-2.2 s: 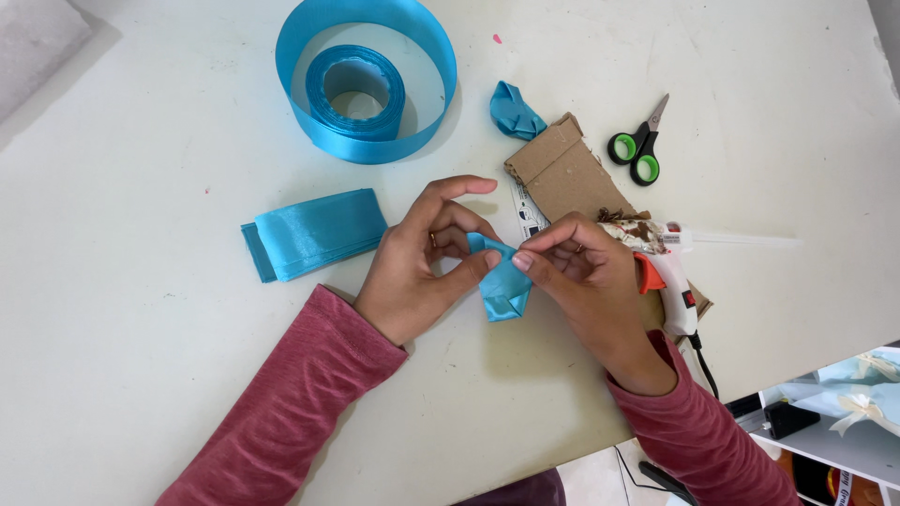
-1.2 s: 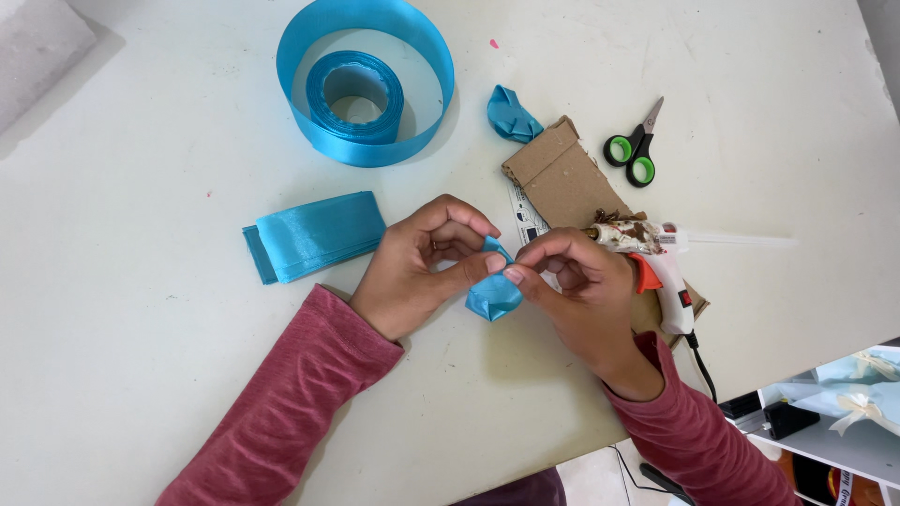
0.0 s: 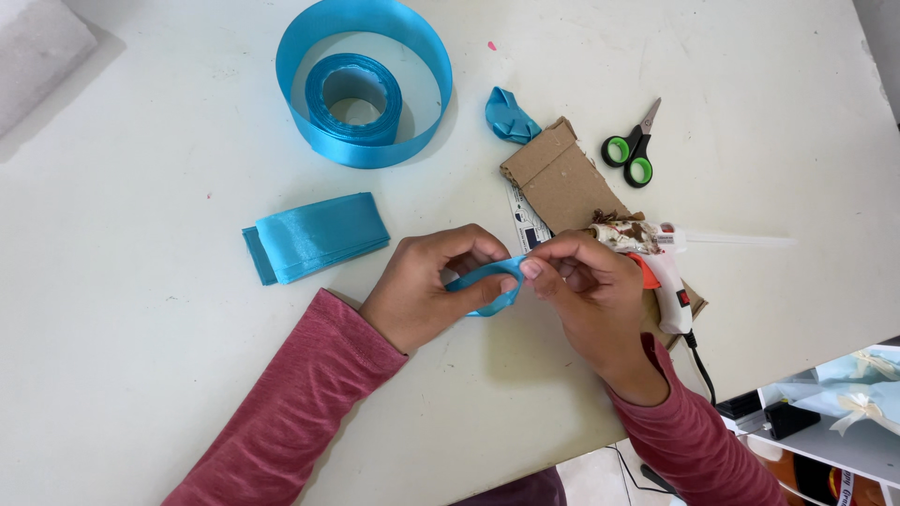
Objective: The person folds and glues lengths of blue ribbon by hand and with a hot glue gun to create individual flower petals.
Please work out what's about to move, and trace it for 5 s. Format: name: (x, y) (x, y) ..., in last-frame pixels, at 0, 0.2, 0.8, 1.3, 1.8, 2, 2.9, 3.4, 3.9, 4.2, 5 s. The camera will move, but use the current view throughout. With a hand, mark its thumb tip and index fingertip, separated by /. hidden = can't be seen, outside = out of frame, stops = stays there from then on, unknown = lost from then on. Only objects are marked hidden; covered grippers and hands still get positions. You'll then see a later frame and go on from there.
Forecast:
folded blue ribbon petal: (491, 280) (484, 273) (482, 261) (486, 266) stops
white hot glue gun: (652, 252) (652, 252) (652, 249) (657, 250) (649, 274) (637, 273) (621, 272) (622, 271) (628, 268) (635, 268) (656, 265)
brown cardboard piece: (585, 205) (585, 205) (586, 224) (584, 230) (589, 221) stops
left hand: (511, 281)/(512, 256) (511, 274)/(512, 259) (503, 266)/(496, 240) (507, 276)/(498, 249) (507, 281)/(495, 256) stops
right hand: (527, 260)/(529, 261) (533, 259)/(537, 260) (632, 276)/(678, 265) (635, 291)/(680, 273) (605, 316)/(656, 333) (596, 314)/(645, 335) (588, 310)/(626, 325) (588, 310)/(629, 323) (594, 308)/(637, 326) (598, 307)/(641, 323) (615, 303)/(671, 337)

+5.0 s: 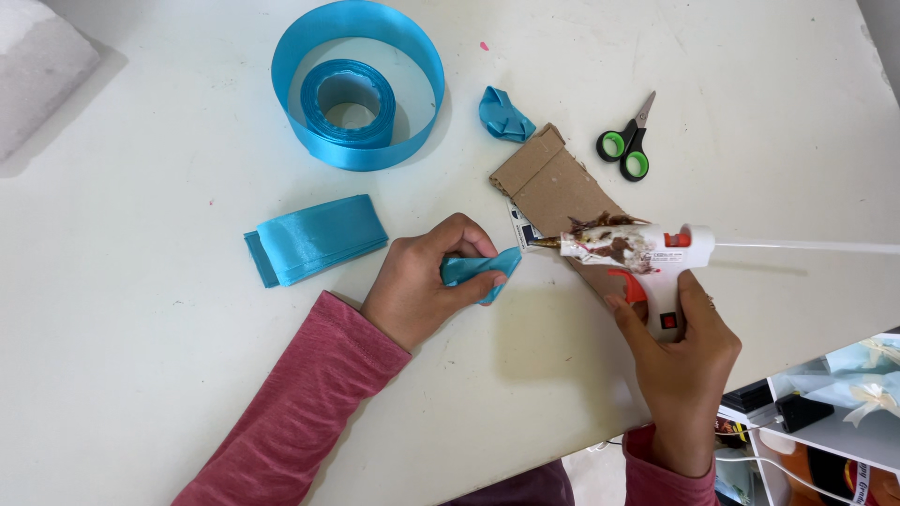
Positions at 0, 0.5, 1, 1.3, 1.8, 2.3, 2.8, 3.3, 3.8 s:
folded blue ribbon petal: (481, 268) (482, 267) (481, 267) (481, 266) (481, 266) (481, 261) (475, 246) (480, 253) (477, 279)
white hot glue gun: (651, 259) (641, 268) (640, 270) (639, 270) (657, 255) (631, 246) stops
left hand: (501, 277)/(488, 255) (502, 274)/(492, 252) (502, 276)/(492, 250) (501, 275)/(492, 251) (502, 274)/(491, 247) (501, 270)/(495, 238) (492, 252)/(487, 223) (494, 256)/(486, 229) (462, 228)/(487, 221)
right hand: (613, 298)/(669, 329) (606, 308)/(664, 339) (606, 308)/(667, 343) (605, 307)/(661, 340) (608, 295)/(670, 314) (606, 283)/(640, 271) (503, 255)/(509, 244) (501, 239)/(509, 230) (497, 255)/(500, 243)

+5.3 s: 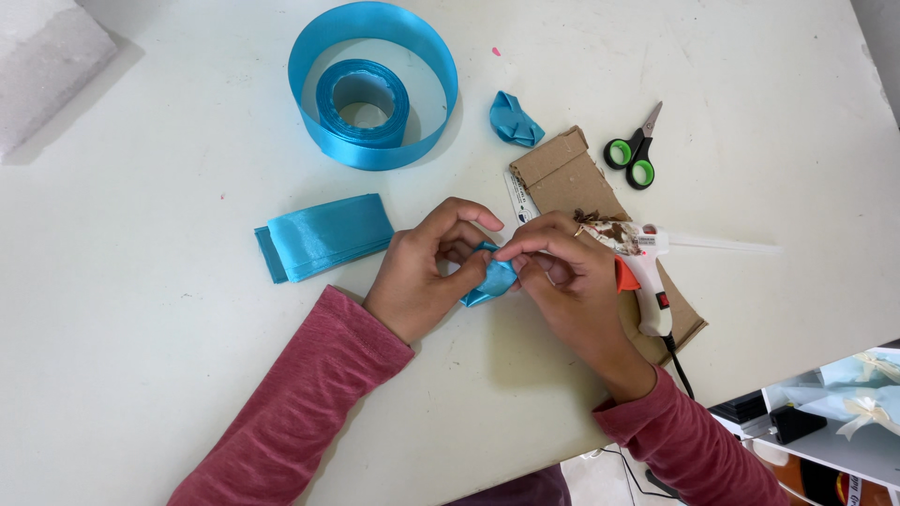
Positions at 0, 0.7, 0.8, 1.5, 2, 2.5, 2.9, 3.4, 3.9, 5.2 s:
folded blue ribbon petal: (491, 278) (490, 289) (491, 289) (492, 286) (495, 283) (499, 274) (504, 274) (502, 278) (486, 233) (482, 188)
left hand: (486, 258)/(498, 224) (490, 259)/(503, 225) (493, 259)/(503, 226) (492, 251)/(493, 238) (494, 253)/(503, 249) (493, 245)/(497, 243) (503, 254)/(503, 244) (502, 259)/(502, 257) (489, 233)/(496, 226) (347, 196)/(338, 161)
right hand: (515, 259)/(500, 250) (502, 264)/(530, 247) (501, 262)/(531, 247) (505, 260)/(523, 243) (511, 261)/(529, 247) (533, 252)/(532, 239) (526, 256)/(538, 231) (526, 257)/(539, 240) (525, 259)/(530, 243) (506, 160)/(511, 134)

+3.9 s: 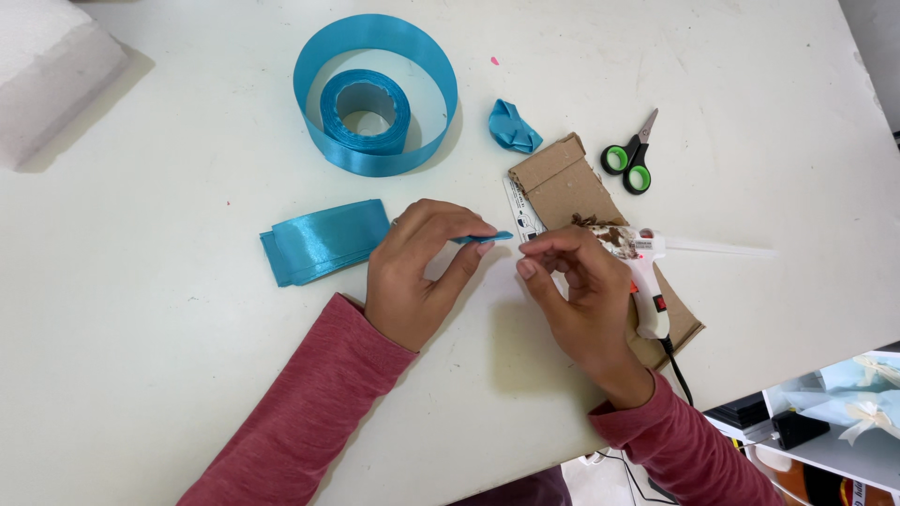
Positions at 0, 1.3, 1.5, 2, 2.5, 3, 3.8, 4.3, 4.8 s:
folded blue ribbon petal: (484, 238) (480, 194) (480, 188) (507, 197) (494, 243) (476, 253) (480, 249) (524, 125) (539, 112)
blue ribbon strip: (329, 240) (329, 240) (340, 234) (354, 152) (419, 303) (469, 318) (460, 305) (463, 296) (466, 288)
left hand: (486, 238)/(494, 230) (349, 202)/(341, 168) (341, 220)/(333, 206) (346, 151)/(337, 143) (410, 214)/(444, 215) (489, 278)/(489, 265) (487, 268)/(442, 267) (470, 234)/(479, 248) (468, 245)/(478, 249)
right hand: (522, 263)/(527, 247) (504, 166)/(508, 141) (503, 184)/(506, 164) (546, 164)/(539, 154) (559, 175)/(546, 173) (551, 207)/(537, 206) (508, 228)/(514, 221) (534, 144)/(564, 100) (761, 195)/(699, 70)

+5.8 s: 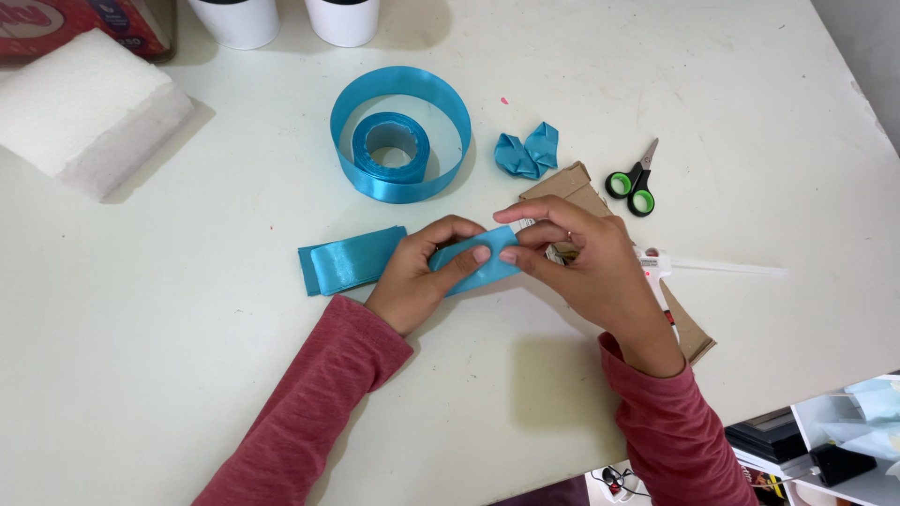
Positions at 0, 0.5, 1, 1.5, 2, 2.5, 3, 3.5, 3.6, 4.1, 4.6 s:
white hot glue gun: (651, 273) (639, 272) (679, 270) (636, 287) (631, 289) (629, 289) (627, 290) (658, 271) (670, 261) (643, 263) (643, 263)
brown cardboard piece: (574, 195) (574, 195) (586, 256) (582, 243) (582, 243) (582, 243) (582, 243) (578, 246) (584, 259) (570, 222) (570, 222)
blue ribbon strip: (477, 261) (482, 278) (489, 294) (490, 294) (490, 294) (489, 295) (490, 295) (489, 293) (492, 294) (494, 285) (485, 283)
left hand: (485, 254)/(488, 224) (496, 254)/(499, 256) (502, 275)/(503, 274) (503, 276)/(503, 274) (502, 276)/(503, 274) (503, 277)/(504, 274) (502, 277)/(506, 274) (502, 276)/(505, 273) (502, 274)/(505, 272) (495, 256)/(510, 250) (488, 253)/(500, 257)
right hand: (511, 257)/(505, 216) (619, 302)/(669, 304) (650, 311)/(697, 297) (610, 329)/(649, 348) (608, 328)/(649, 352) (608, 328)/(641, 345) (607, 328)/(643, 346) (634, 314)/(657, 318) (649, 300)/(673, 310) (578, 274)/(575, 259) (510, 278)/(504, 265)

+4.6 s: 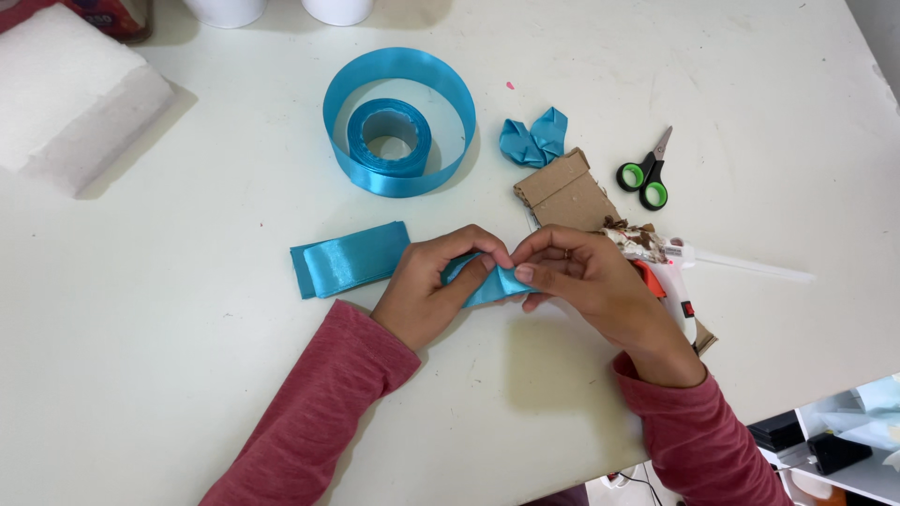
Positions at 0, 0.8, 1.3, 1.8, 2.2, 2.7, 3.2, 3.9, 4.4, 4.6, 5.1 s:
left hand: (495, 251)/(508, 255) (501, 259)/(513, 249) (501, 254)/(511, 245) (503, 258)/(511, 245) (502, 260)/(512, 245) (501, 258)/(513, 247) (500, 257)/(511, 246) (499, 256)/(507, 245) (501, 255)/(510, 245) (498, 254)/(509, 244) (492, 244)/(499, 237)
right hand: (517, 276)/(511, 261) (506, 284)/(512, 266) (504, 286)/(510, 251) (508, 289)/(511, 252) (510, 288)/(512, 250) (510, 288)/(513, 247) (508, 288)/(512, 247) (509, 287)/(511, 246) (508, 286)/(514, 250) (502, 289)/(511, 248) (557, 240)/(534, 236)

